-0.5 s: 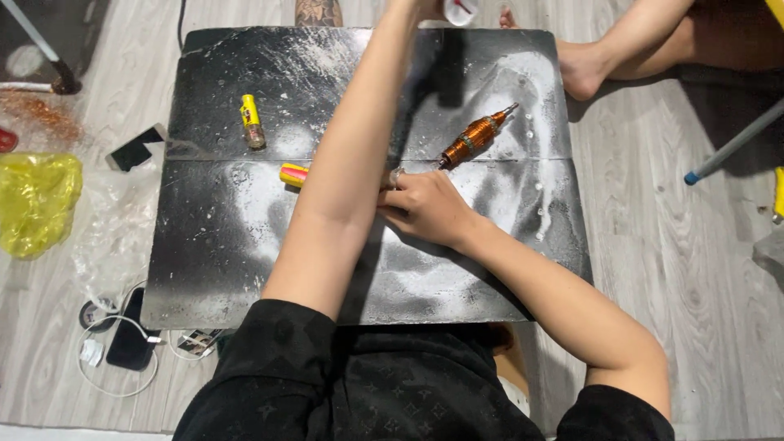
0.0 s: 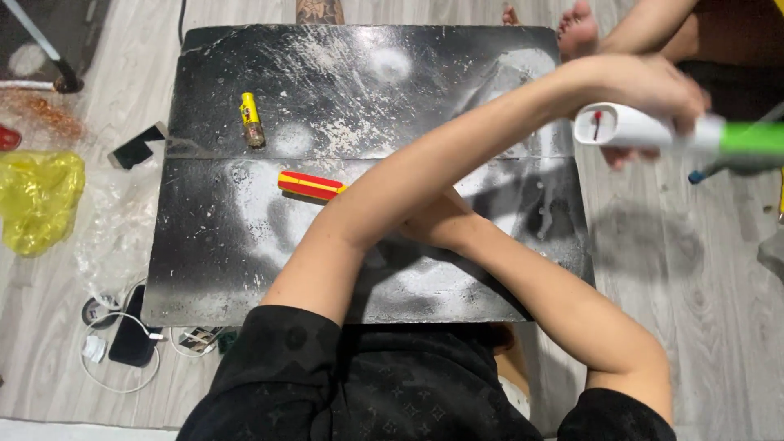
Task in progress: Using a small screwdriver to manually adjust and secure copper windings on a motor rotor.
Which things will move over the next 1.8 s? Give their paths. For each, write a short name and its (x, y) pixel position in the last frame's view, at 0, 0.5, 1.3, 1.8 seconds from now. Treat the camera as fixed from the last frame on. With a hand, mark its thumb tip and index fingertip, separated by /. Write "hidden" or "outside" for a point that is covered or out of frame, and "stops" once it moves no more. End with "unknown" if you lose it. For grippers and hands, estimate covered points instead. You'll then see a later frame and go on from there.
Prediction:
green and white electric fly swatter: (723, 135) (320, 200) outside outside
right hand: (388, 216)/(388, 211) (356, 211)/(352, 211) (359, 225)/(349, 218) (363, 206)/(356, 213)

